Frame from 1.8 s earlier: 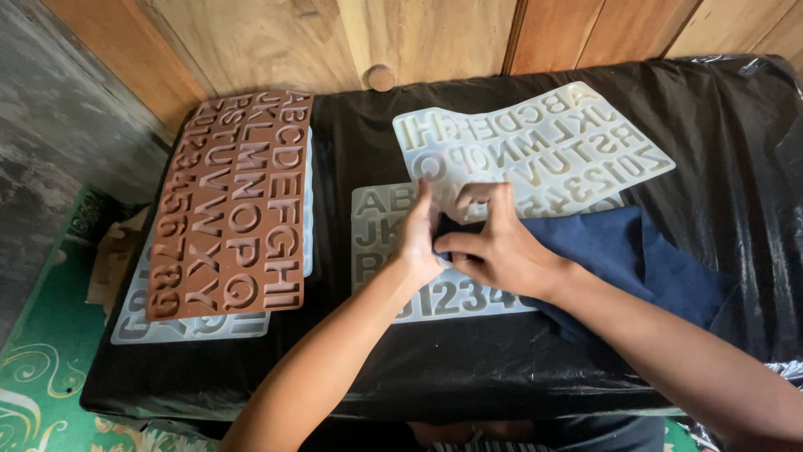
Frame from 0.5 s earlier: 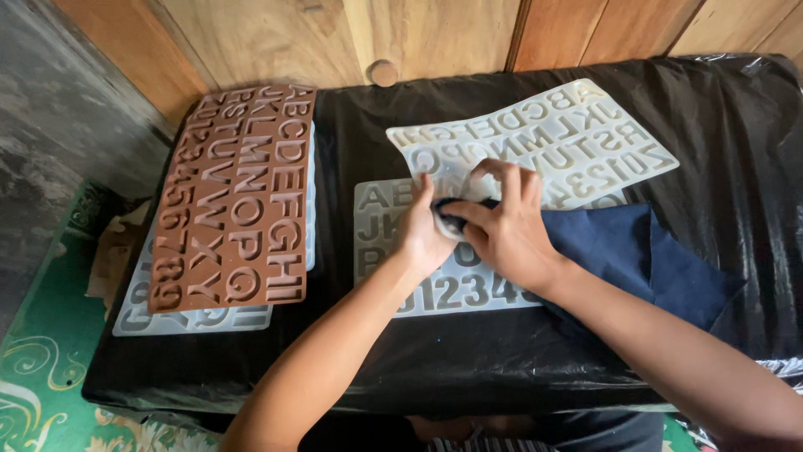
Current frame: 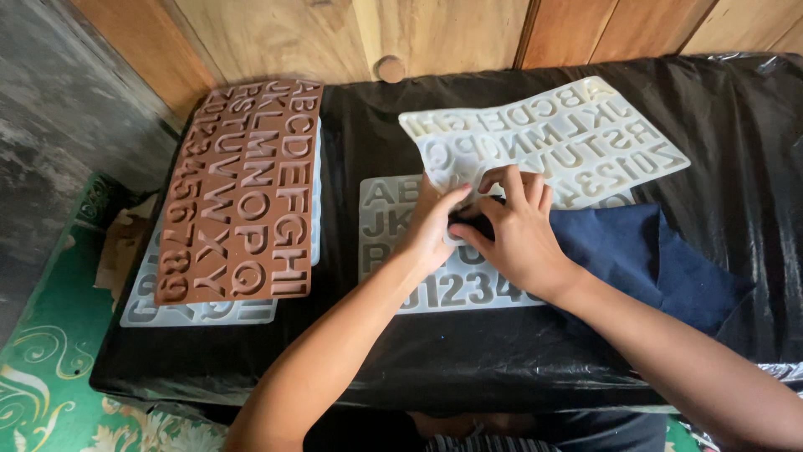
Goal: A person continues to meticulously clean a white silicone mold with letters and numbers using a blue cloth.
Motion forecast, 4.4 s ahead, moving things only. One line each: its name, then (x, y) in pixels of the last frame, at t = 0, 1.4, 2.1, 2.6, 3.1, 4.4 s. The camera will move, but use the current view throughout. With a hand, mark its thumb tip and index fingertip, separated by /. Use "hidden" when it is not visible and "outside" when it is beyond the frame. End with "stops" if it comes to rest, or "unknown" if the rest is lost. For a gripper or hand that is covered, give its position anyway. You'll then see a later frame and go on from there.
dark blue cloth: (630, 261) (619, 288) (622, 290) (618, 289) (620, 286) (632, 274)
left hand: (473, 181)/(447, 155) (475, 199)/(443, 160) (469, 197)/(455, 199) (468, 203)/(450, 186) (487, 193)/(442, 154) (460, 196)/(434, 163)
right hand: (458, 227)/(477, 222) (625, 415)/(611, 417) (409, 410)/(407, 388) outside (778, 303)/(737, 264) (460, 238)/(466, 231)

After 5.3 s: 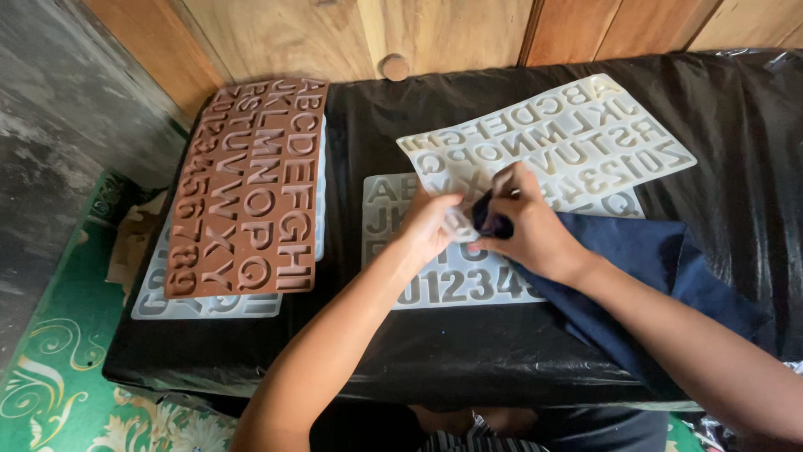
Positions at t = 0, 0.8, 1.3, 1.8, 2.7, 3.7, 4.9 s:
dark blue cloth: (634, 274) (630, 275) (630, 276) (625, 278) (634, 278) (642, 273) (656, 268)
left hand: (463, 207)/(443, 187) (462, 188)/(443, 170) (461, 190)/(441, 168) (465, 189)/(442, 166) (459, 192)/(440, 177) (462, 200)/(442, 183) (466, 191)/(445, 170)
right hand: (469, 247)/(490, 225) (469, 227)/(461, 215) (468, 228)/(473, 209) (471, 229)/(489, 225) (473, 240)/(499, 227) (482, 210)/(485, 204) (485, 215)/(509, 207)

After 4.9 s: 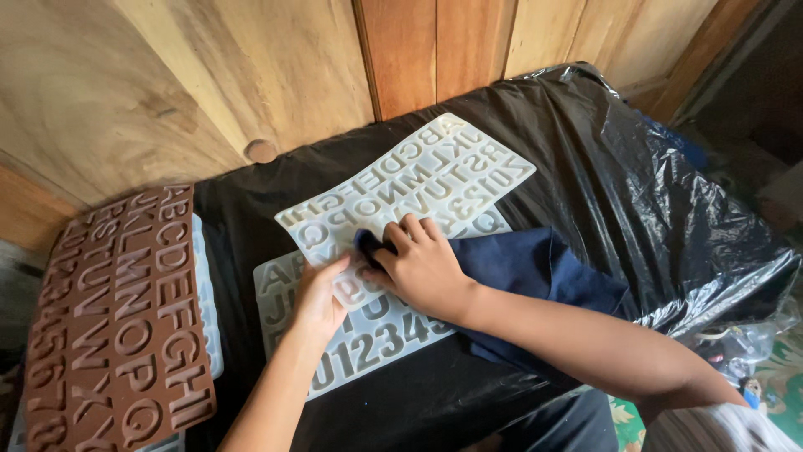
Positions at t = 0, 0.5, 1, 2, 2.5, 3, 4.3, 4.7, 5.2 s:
dark blue cloth: (521, 276) (522, 274) (521, 276) (518, 290) (510, 292) (507, 289) (518, 288) (508, 277) (511, 285)
left hand: (351, 253)/(328, 237) (350, 254)/(329, 238) (349, 255)/(331, 244) (353, 254)/(328, 238) (350, 246)/(331, 237) (346, 247)/(325, 234) (348, 257)/(321, 243) (248, 253)/(306, 225) (362, 265)/(351, 255)
right hand: (368, 273)/(386, 260) (369, 273)/(386, 263) (368, 276)/(382, 253) (395, 242)/(400, 237) (388, 250)/(394, 239) (384, 259)/(391, 257) (400, 213)/(394, 219) (423, 191)/(425, 183) (410, 240)/(385, 235)

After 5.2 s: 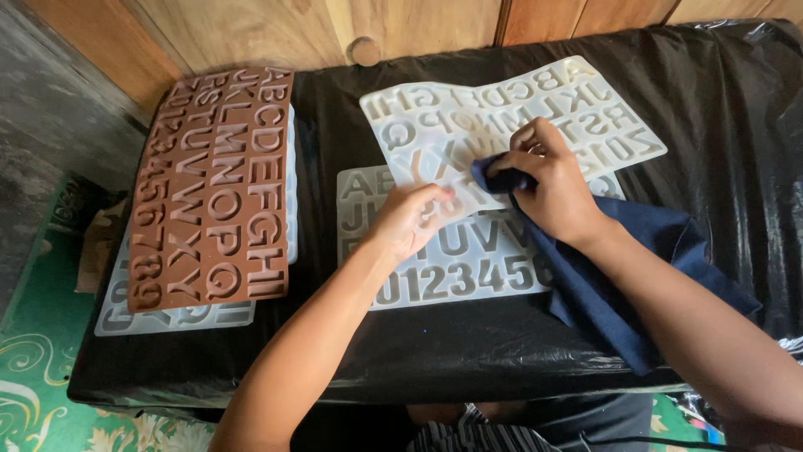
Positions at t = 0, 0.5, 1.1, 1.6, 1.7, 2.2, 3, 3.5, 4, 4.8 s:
left hand: (455, 197)/(441, 184) (443, 209)/(433, 192) (443, 209)/(433, 189) (443, 204)/(432, 185) stops
right hand: (516, 183)/(494, 171) (511, 187)/(497, 175) (488, 224)/(502, 205) (482, 210)/(509, 182) (478, 191)/(499, 173) (467, 219)/(495, 192) (490, 228)/(490, 208) (503, 200)/(521, 183) (500, 223)/(512, 198) (507, 196)/(504, 176)

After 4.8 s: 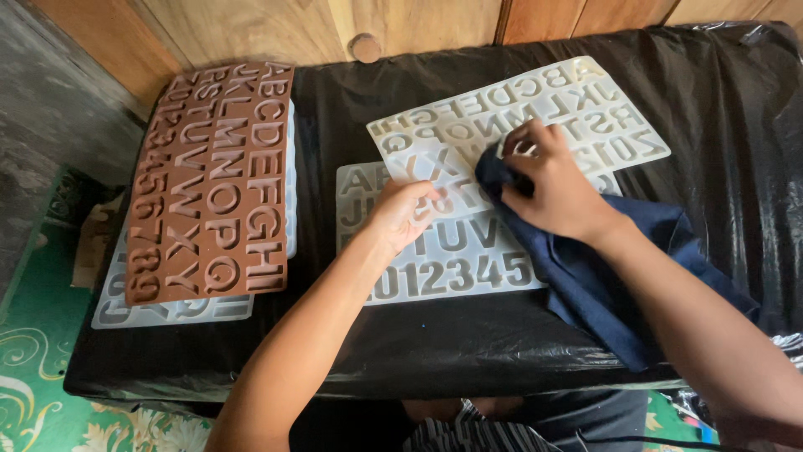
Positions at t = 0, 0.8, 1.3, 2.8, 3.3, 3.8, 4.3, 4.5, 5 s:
white silicone alphabet mold: (517, 134) (522, 135) (503, 129) (492, 137) (489, 139) (492, 140) (492, 143) (492, 138) (487, 138)
dark blue cloth: (621, 257) (623, 261) (611, 233) (627, 258) stops
left hand: (440, 199)/(430, 180) (448, 201)/(438, 184) (409, 162)/(413, 156) (464, 213)/(449, 186) (465, 217)/(453, 204) (472, 205)/(457, 192) (470, 209)/(460, 194) (463, 212)/(456, 200) (458, 202)/(447, 191)
right hand: (507, 192)/(504, 172) (501, 205)/(490, 193) (599, 125)/(595, 120) (525, 152)/(537, 139) (505, 173)/(497, 147) (485, 184)/(471, 163) (477, 191)/(471, 180) (490, 186)/(478, 172) (479, 201)/(485, 184)

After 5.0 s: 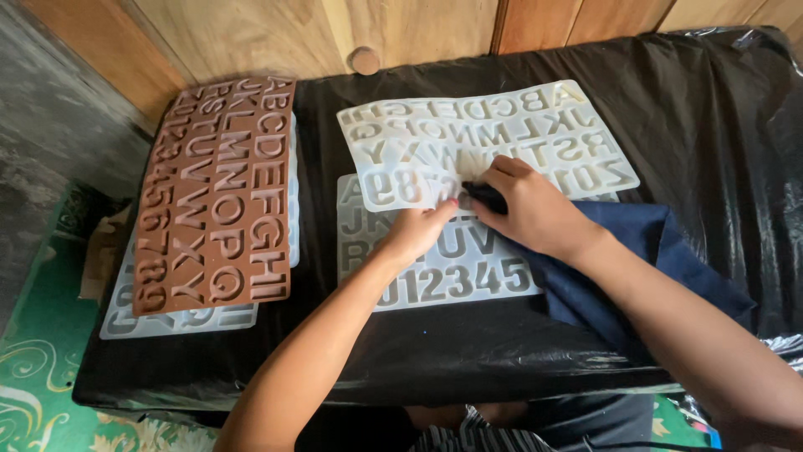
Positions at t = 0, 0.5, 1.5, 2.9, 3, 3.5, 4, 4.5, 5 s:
left hand: (457, 207)/(446, 197) (463, 205)/(450, 197) (445, 201)/(448, 202) (455, 202)/(451, 182) (449, 201)/(443, 182) (450, 207)/(446, 196) (438, 212)/(437, 196) (438, 213)/(432, 193) (436, 211)/(425, 192)
right hand: (476, 206)/(482, 190) (479, 200)/(475, 193) (484, 198)/(455, 199) (481, 201)/(496, 201) (476, 202)/(490, 197) (465, 212)/(466, 197) (540, 142)/(544, 133) (479, 219)/(486, 201) (483, 214)/(480, 194)

